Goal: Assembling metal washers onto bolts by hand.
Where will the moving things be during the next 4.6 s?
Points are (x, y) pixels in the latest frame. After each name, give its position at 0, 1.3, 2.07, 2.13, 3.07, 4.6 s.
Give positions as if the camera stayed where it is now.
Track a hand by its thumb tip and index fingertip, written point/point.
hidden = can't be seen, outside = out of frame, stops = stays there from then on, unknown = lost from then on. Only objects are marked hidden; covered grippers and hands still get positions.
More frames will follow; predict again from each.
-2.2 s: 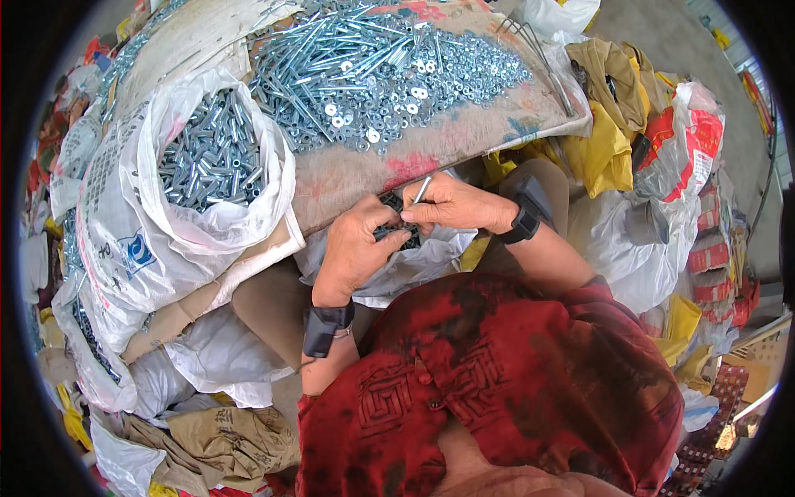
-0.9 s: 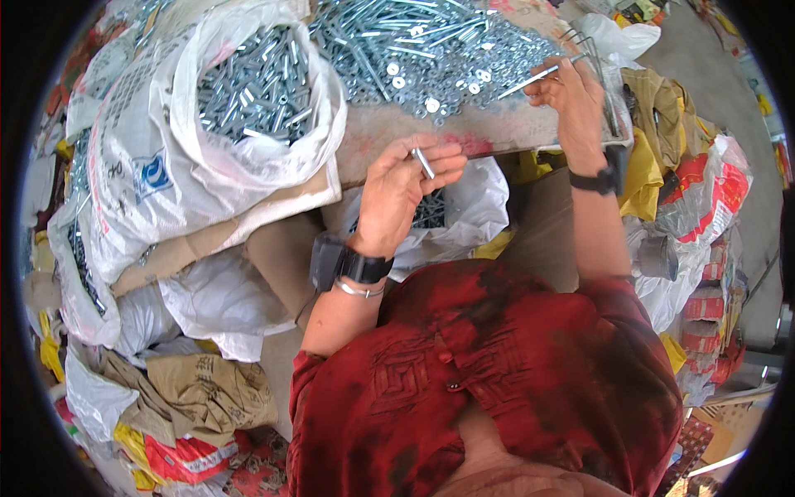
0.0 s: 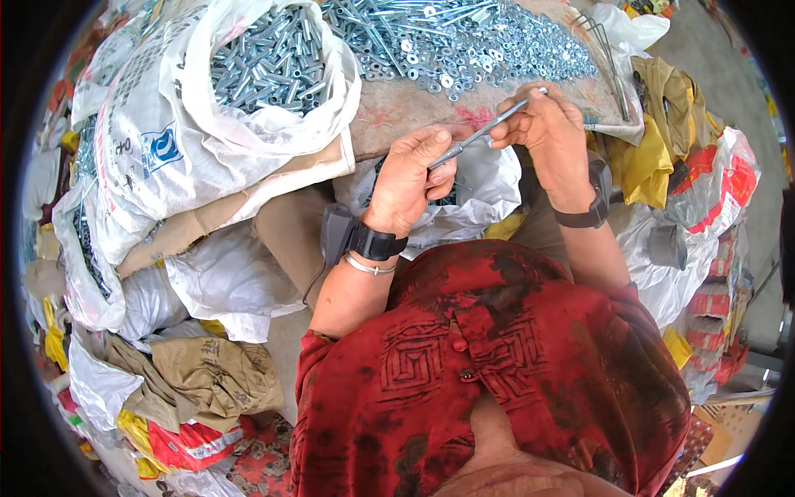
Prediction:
long steel bolt: (487, 128) (443, 122) (468, 127) (474, 132) (493, 109) (476, 124)
short metal sleeve: (447, 155) (458, 159) (456, 158) (459, 159) (482, 138) (469, 153)
small metal washer: hidden hidden (496, 89) (496, 97) (485, 131) (471, 146)
left hand: (442, 130)/(461, 139) (465, 150)/(464, 158) (461, 169)/(449, 166) (459, 172)/(447, 167) (489, 155)/(474, 153) (473, 167)/(460, 166)
right hand: (541, 93)/(521, 96) (499, 87)/(506, 84) (498, 95)/(506, 91) (501, 98)/(505, 101) (725, 210)/(728, 242) (609, 305)/(619, 272)

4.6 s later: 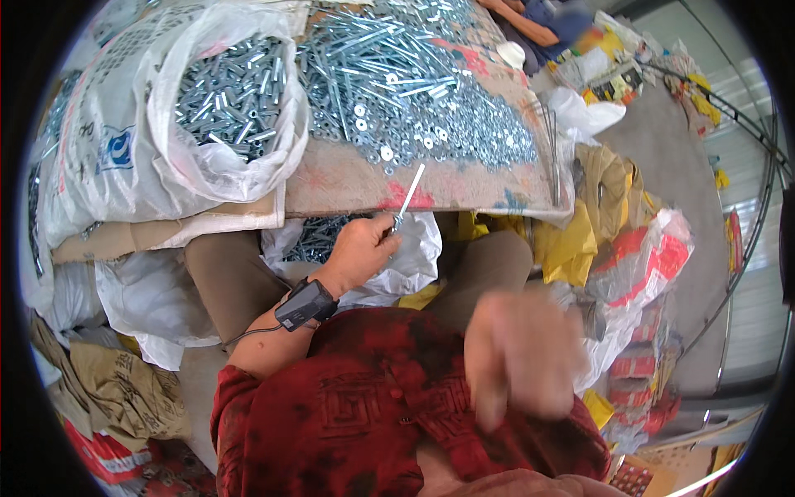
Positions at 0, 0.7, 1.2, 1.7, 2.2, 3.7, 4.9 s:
long steel bolt: (409, 198) (411, 205) (418, 223) (431, 215) (370, 211) (394, 220) hidden
short metal sleeve: (396, 225) (397, 234) (397, 244) (375, 242) (345, 240) (373, 236) hidden
small metal washer: (399, 219) (401, 227) (401, 241) (378, 237) (347, 232) hidden hidden
left hand: (397, 238)/(385, 236) (393, 247)/(380, 246) (400, 251)/(387, 246) (404, 251)/(402, 240) (347, 259)/(330, 264) (374, 246)/(369, 236) (255, 119)/(262, 112)
right hand: (506, 388)/(518, 359) (462, 159)/(473, 155) (447, 194)/(442, 189) (406, 227)/(393, 214) (428, 223)/(374, 215) (396, 209)/(394, 229) (428, 169)/(433, 166)

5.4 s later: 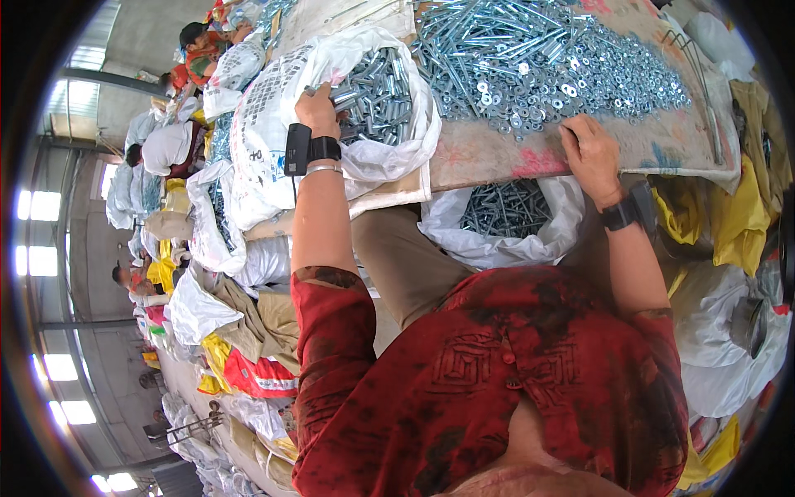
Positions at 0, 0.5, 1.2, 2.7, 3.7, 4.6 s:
handful of metal sleeves: (343, 98) (361, 97) (398, 97) (485, 164) (471, 168) (506, 178)
long steel bolt: hidden hidden hidden (569, 147) (479, 146) (514, 149)
left hand: (327, 81)/(329, 89) (346, 78)/(348, 82) (399, 78)/(402, 85) (509, 166)/(520, 157) (487, 164)/(494, 173) (530, 182)/(529, 188)
right hand: (564, 130)/(567, 127) (564, 129)/(566, 126) (562, 128)/(566, 126) (641, 144)/(624, 138) (494, 195)/(515, 203) (582, 117)/(587, 115)

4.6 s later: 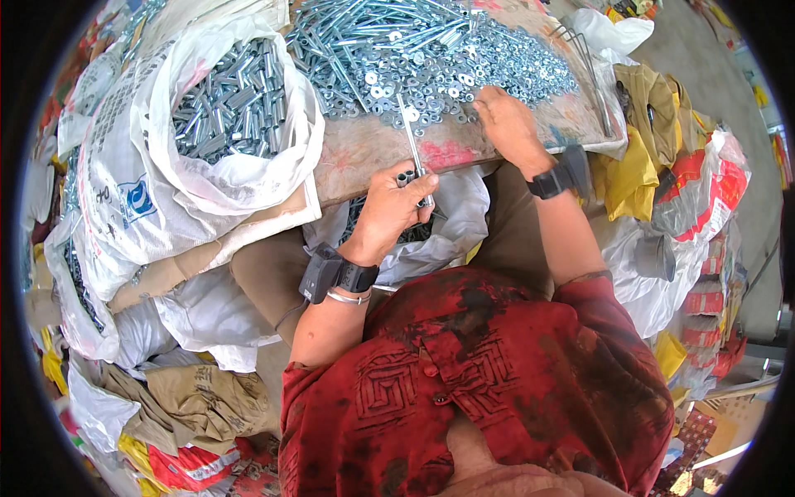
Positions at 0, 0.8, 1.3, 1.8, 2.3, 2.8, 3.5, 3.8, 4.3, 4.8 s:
handful of metal sleeves: (405, 178) (411, 180) (426, 193) (443, 212) (433, 200) (431, 202) (430, 200) (425, 206) (420, 208) (413, 207)
long steel bolt: (412, 144) (418, 149) (445, 151) (476, 184) (458, 155) (454, 163) (458, 163) (457, 174) (466, 175) (465, 178)
small metal washer: hidden hidden (493, 131) (509, 163) (446, 185) (443, 188) (440, 189) (436, 193) stops
left hand: (436, 178)/(432, 185) (442, 180)/(438, 187) (445, 199)/(434, 201) (447, 212)/(434, 206) (450, 207)/(440, 202) (445, 205)/(428, 199) (443, 208)/(430, 198) (434, 208)/(423, 198) stops
right hand: (476, 106)/(480, 104) (485, 118)/(488, 113) (492, 134)/(499, 134) (513, 160)/(509, 159) (516, 102)/(524, 95) (516, 105)/(521, 100) (486, 133)/(488, 128) (487, 142)/(486, 134) (504, 154)/(498, 146) (499, 161)/(497, 154)

